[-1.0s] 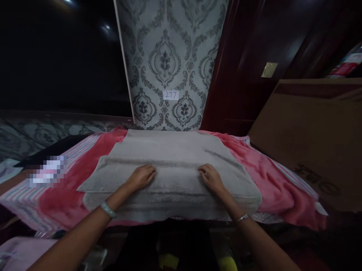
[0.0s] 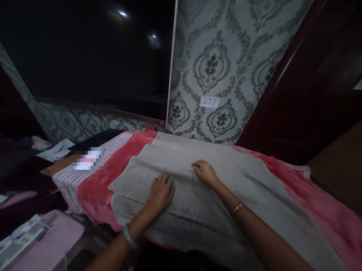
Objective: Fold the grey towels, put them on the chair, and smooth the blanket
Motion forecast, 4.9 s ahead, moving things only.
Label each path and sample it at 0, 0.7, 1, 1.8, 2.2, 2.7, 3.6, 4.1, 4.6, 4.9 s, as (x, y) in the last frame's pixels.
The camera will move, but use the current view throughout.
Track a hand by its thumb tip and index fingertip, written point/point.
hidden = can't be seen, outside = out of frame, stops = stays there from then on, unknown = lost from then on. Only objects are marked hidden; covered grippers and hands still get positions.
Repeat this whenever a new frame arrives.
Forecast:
grey towel: (189, 194) (190, 188) (189, 185) (186, 182) (191, 184) (198, 192) (209, 190) (195, 187) (201, 181) (201, 179)
left hand: (173, 189)/(172, 187) (170, 192)/(171, 179) (173, 193)/(172, 179) (173, 198)/(173, 181) (170, 191)/(171, 178) (172, 187)/(174, 177) (197, 156)/(195, 157) (202, 154)/(198, 157) (220, 159)/(219, 159) (219, 158)/(217, 159)
right hand: (195, 167)/(190, 166) (178, 151)/(177, 152) (167, 150)/(168, 151) (154, 147)/(155, 148) (167, 163)/(164, 158) (223, 185)/(218, 179) (212, 215)/(202, 199) (211, 216)/(201, 198) (239, 184)/(230, 179) (283, 178)/(284, 173)

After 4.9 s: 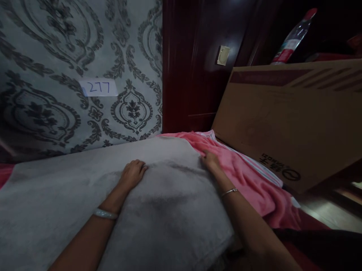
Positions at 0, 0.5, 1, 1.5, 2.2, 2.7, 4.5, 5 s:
grey towel: (127, 211) (122, 209) (122, 208) (127, 207) (127, 206) (123, 205) (142, 215) (142, 215)
left hand: (145, 167)/(145, 167) (144, 165)/(141, 167) (143, 165)/(140, 168) (145, 164)/(140, 165) (145, 164)/(141, 166) (140, 164)/(140, 166) (43, 263)/(52, 229) outside
right hand: (202, 156)/(201, 150) (200, 152)/(195, 147) (198, 154)/(195, 150) (204, 158)/(202, 150) (214, 168)/(211, 163) (172, 168)/(172, 159) unknown

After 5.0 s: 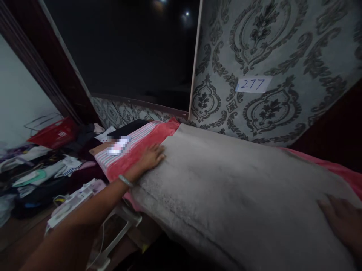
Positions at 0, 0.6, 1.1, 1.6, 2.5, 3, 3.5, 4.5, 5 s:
grey towel: (232, 192) (232, 192) (222, 195) (218, 193) (210, 190) (218, 192) (219, 190) (223, 189) (223, 189)
left hand: (165, 157)/(166, 149) (168, 160)/(171, 152) (147, 159)/(149, 159) (147, 159)/(148, 162) (147, 159)/(145, 163) (147, 158)/(143, 162) (165, 153)/(165, 146) (204, 155)/(207, 149) (180, 139)/(179, 134)

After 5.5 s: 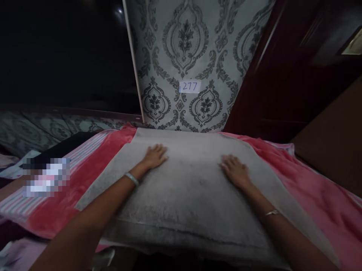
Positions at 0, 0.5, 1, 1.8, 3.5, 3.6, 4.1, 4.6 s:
left hand: (167, 158)/(167, 150) (151, 162)/(150, 154) (159, 178)/(160, 176) (187, 183)/(190, 170) (130, 145)/(128, 144) (129, 145)/(126, 144) (111, 172)/(114, 170) unknown
right hand: (223, 164)/(223, 158) (245, 182)/(245, 172) (251, 195)/(247, 185) (202, 184)/(199, 172) unknown

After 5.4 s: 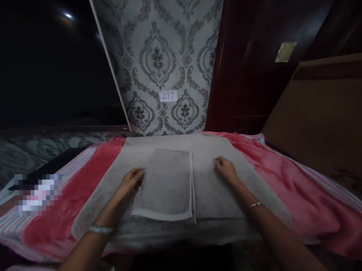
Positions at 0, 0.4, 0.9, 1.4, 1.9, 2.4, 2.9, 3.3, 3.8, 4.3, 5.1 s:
grey towel: (169, 184) (170, 183) (174, 179) (175, 178) (174, 177) (174, 178) (171, 178) stops
left hand: (145, 172)/(143, 169) (147, 178)/(147, 171) (146, 180)/(148, 176) (150, 183)/(151, 174) (152, 183)/(152, 172) (152, 184)/(151, 173) (173, 199)/(178, 186) (184, 222)/(195, 200) (185, 223)/(197, 210) (172, 160)/(175, 155) (186, 160)/(190, 155)
right hand: (217, 162)/(214, 160) (187, 167)/(184, 156) (191, 168)/(193, 158) (193, 174)/(193, 163) (195, 176)/(195, 163) (196, 179)/(194, 167) (187, 169)/(183, 162) (180, 160)/(179, 154) (180, 157)/(180, 151) (170, 178)/(168, 166) (176, 207)/(169, 190)

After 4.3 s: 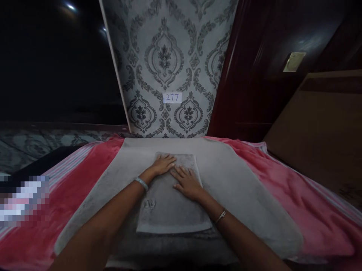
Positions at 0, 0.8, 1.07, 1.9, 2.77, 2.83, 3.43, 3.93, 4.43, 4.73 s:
left hand: (174, 165)/(177, 160) (189, 167)/(193, 160) (192, 167)/(194, 159) (160, 172)/(157, 175) unknown
right hand: (172, 186)/(170, 172) (178, 222)/(171, 200) (179, 223)/(171, 202) (208, 196)/(202, 190) (251, 197)/(245, 192) stops

